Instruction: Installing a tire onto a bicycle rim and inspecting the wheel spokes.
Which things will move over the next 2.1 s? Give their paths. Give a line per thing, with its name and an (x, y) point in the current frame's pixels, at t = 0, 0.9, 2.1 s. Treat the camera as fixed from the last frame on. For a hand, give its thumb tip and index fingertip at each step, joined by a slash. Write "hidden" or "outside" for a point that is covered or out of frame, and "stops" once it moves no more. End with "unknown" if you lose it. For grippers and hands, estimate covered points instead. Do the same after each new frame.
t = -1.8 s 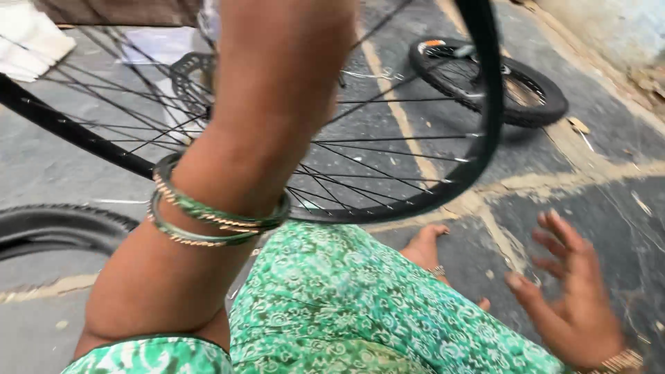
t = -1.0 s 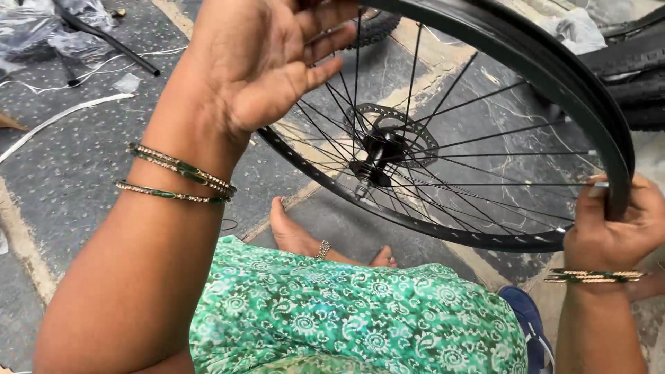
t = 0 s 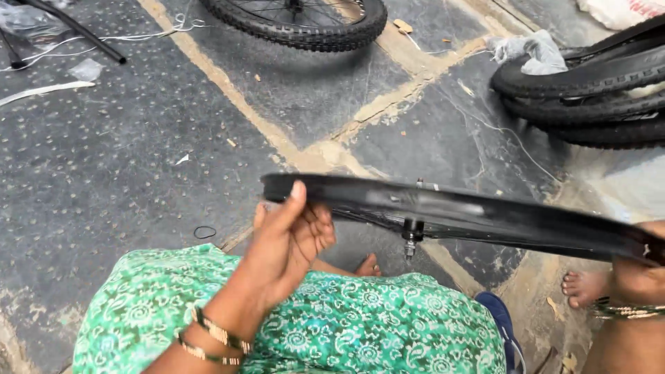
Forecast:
black spoked wheel rim with brake disc: (447, 220) (418, 244) (422, 244)
left hand: (296, 186)/(319, 212) (326, 240)/(312, 243) (391, 267)/(375, 252)
right hand: (656, 226)/(659, 224) (585, 248)/(579, 258) (593, 244)/(590, 264)

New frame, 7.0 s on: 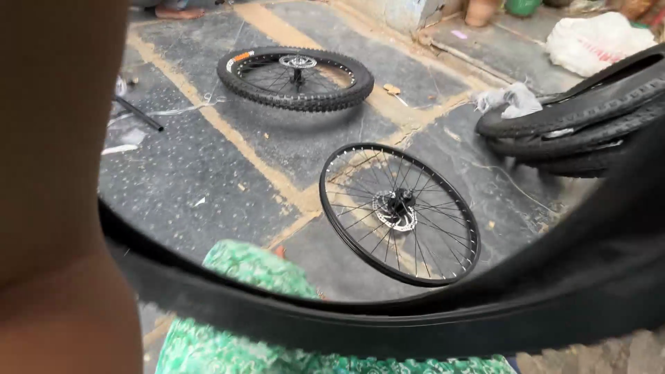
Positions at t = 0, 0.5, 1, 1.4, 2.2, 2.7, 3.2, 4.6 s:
fat black knobby tire: hidden (366, 167) (433, 152) (467, 215) (431, 214) (436, 213) (429, 206) (422, 206)

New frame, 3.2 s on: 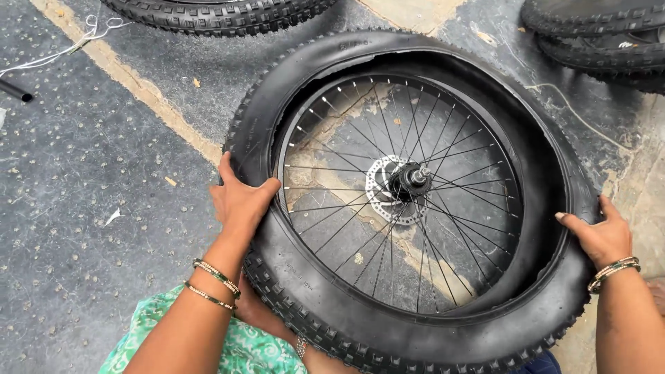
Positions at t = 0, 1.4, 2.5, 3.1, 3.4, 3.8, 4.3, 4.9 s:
fat black knobby tire: (414, 197) (403, 195) (420, 198) (414, 150) (412, 160) (436, 169) (462, 164) (458, 163)
left hand: (276, 184)/(220, 153) (238, 176)/(249, 169) (259, 186)/(277, 193) (271, 161)/(289, 166) (283, 162)/(289, 163) (289, 166)/(299, 170) (278, 160)/(291, 167) (267, 167)/(278, 174)
right hand: (559, 218)/(605, 199) (552, 233)/(599, 217) (551, 256)/(604, 248) (481, 289)/(529, 291) (511, 292)/(536, 303) (543, 312)/(527, 318) (593, 285)/(567, 277) (551, 294)/(530, 287)

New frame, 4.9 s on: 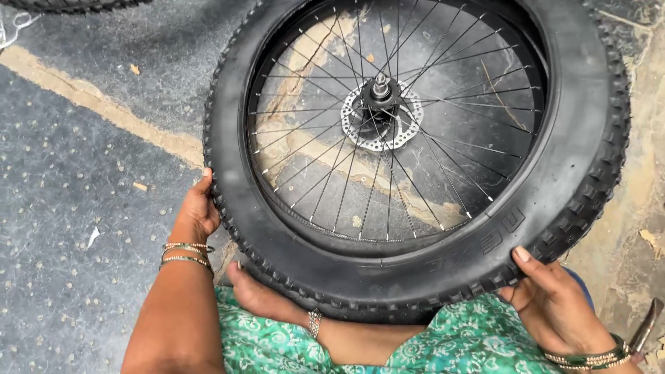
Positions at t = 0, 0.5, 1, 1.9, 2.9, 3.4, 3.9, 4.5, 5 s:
black spoked wheel rim with brake disc: (384, 112) (384, 112) (386, 114) (361, 86) (362, 110) (350, 106) (354, 109) (357, 106) (372, 119)
fat black knobby tire: (410, 119) (401, 115) (400, 111) (356, 78) (379, 104) (378, 104) (380, 105) (382, 103) (379, 115)
red-handled flat screwdriver: (645, 327) (645, 327) (645, 327) (594, 266) (312, 195) (289, 188) (304, 191) (278, 258) (344, 247)
left hand: (207, 169)/(225, 172) (209, 167)/(230, 171) (209, 161)/(201, 171) (255, 191)/(219, 179) (258, 198)/(233, 184) (256, 200)/(234, 185) (256, 199)/(233, 184) (259, 192)/(234, 176) (236, 165)/(205, 160)
right hand: (524, 251)/(502, 246) (532, 231)/(512, 228) (531, 228)/(512, 233) (582, 273)/(587, 283) (350, 190)/(349, 182) (324, 174)/(334, 174) (332, 177)/(342, 170) (296, 306)/(294, 282) (396, 254)/(379, 235)

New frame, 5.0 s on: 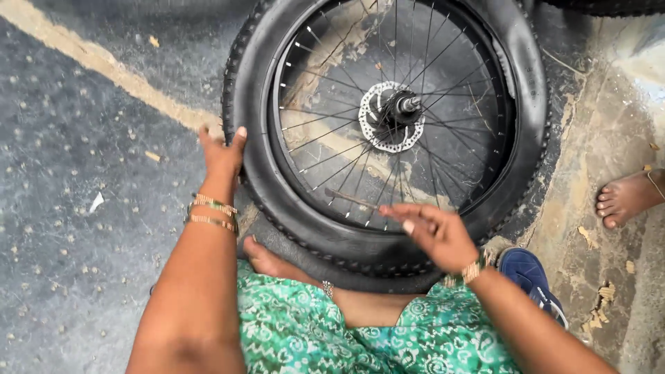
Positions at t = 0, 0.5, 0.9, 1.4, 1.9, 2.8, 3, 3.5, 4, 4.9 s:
black spoked wheel rim with brake disc: (394, 114) (386, 120) (396, 115) (392, 112) (398, 117) (396, 121) (402, 122) (422, 127) stops
fat black knobby tire: (388, 116) (390, 121) (400, 118) (396, 116) (395, 122) (405, 123) (412, 124) (434, 131) (433, 133) (422, 132)
red-handled flat screwdriver: (374, 207) (369, 204) (349, 177) (337, 218) (325, 262) (391, 227) (389, 211) (387, 179) (411, 196) (632, 187)
left hand: (253, 137)/(218, 128) (278, 205)/(245, 204) (277, 201)/(247, 192) (275, 195)/(241, 188) (266, 164)/(233, 146) (302, 196)/(234, 195) (298, 201)/(240, 187) (290, 199)/(246, 171) (288, 192)/(252, 156) (341, 258)/(360, 226)
right hand: (402, 225)/(389, 210) (390, 206)/(379, 197) (364, 155)/(357, 156) (336, 223)/(327, 210) (339, 309)/(332, 289) (411, 246)/(401, 227) (405, 231)/(395, 214) (399, 182)/(389, 173) (425, 202)/(413, 193) (636, 234)/(639, 203)

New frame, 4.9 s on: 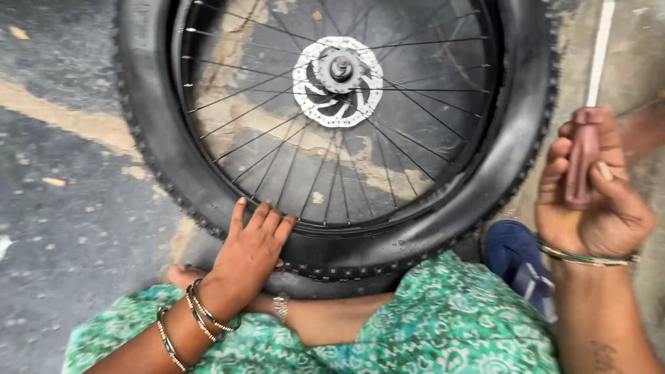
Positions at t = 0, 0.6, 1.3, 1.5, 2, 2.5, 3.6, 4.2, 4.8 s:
black spoked wheel rim with brake disc: (339, 81) (370, 76) (356, 68) (354, 68) (353, 71) (350, 77) (317, 70) (334, 89) (347, 69)
fat black knobby tire: (339, 85) (387, 83) (363, 76) (355, 76) (357, 80) (348, 83) (306, 72) (339, 96) (355, 74)
red-handled flat screwdriver: (591, 104) (342, 179) (329, 180) (341, 188) (321, 197) (298, 246) (287, 264) (240, 231) (324, 170)
left hand: (276, 256)/(290, 216) (262, 236)/(284, 212) (255, 241)/(272, 214) (252, 242)/(270, 216) (269, 253)/(287, 212) (252, 252)/(272, 223) (245, 233)/(267, 217) (201, 204)/(215, 166) (235, 210)/(252, 185)
right hand: (597, 169)/(599, 126) (374, 188)/(360, 171) (354, 175)/(348, 174) (363, 181)/(358, 182) (334, 195)/(322, 190) (293, 288)/(294, 272) (292, 305)/(292, 288) (263, 271)/(251, 253) (355, 173)/(341, 164)

